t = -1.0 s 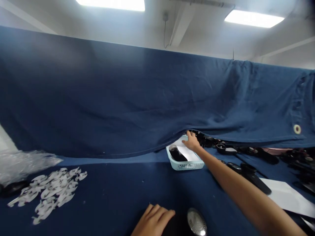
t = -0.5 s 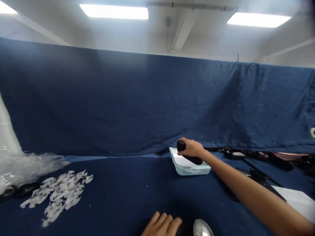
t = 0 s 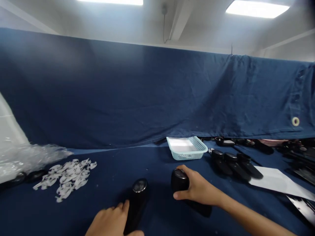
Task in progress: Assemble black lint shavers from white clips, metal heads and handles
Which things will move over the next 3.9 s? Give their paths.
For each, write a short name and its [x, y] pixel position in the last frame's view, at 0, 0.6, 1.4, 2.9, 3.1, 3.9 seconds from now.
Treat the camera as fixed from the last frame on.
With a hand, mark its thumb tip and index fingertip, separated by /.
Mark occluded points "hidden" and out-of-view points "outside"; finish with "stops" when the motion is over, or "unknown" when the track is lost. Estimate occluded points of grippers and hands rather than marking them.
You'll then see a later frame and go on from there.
black lint shaver: [190, 192] [185, 210] [193, 185] [182, 184] [183, 185] [192, 193]
right hand: [176, 195]/[176, 172] [179, 198]/[173, 182] unknown

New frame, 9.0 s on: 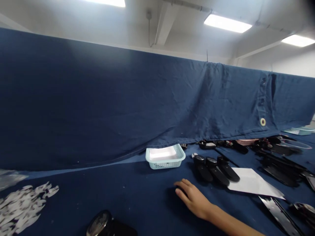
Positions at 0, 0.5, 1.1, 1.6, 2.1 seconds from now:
round metal shaver head: hidden [208, 183] outside outside outside
right hand: [178, 189]/[173, 186] [207, 173]/[201, 174] outside outside outside

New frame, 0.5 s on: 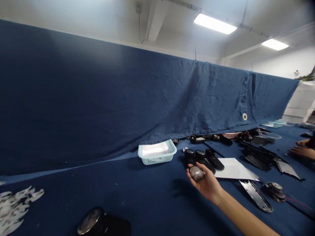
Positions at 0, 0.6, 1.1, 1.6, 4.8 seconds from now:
round metal shaver head: [196, 173] outside outside outside hidden
right hand: [195, 164]/[190, 165] outside outside outside/[113, 229] [196, 151]/[196, 148]

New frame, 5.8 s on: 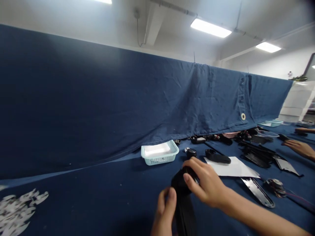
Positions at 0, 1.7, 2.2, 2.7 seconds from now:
black lint shaver: [184, 200] [172, 230] [165, 234] [174, 214]
white plastic clip: hidden hidden [176, 204] [185, 192]
left hand: [168, 191]/[182, 201] [170, 198]/[183, 219] [160, 196]/outside [174, 185]/[182, 205]
right hand: [184, 175]/[182, 170] [197, 229]/[180, 212] [205, 185]/[196, 172] [187, 199]/[184, 189]

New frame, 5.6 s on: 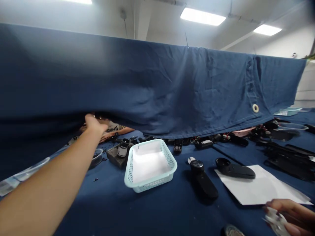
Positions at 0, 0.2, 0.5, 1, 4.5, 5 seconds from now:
dark blue cloth curtain: hidden hidden [119, 106] [119, 106] [109, 96] [122, 89]

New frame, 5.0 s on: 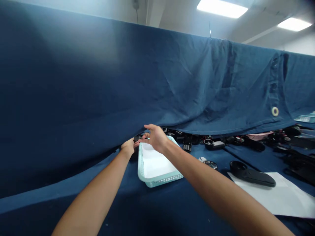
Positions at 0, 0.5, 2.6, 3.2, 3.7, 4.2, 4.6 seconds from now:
dark blue cloth curtain: [137, 80] [135, 81] [129, 101] stops
left hand: [138, 136]/[137, 137] [134, 151]/[132, 154] outside outside unknown
right hand: [145, 123]/[143, 126] [156, 117]/[150, 120] unknown

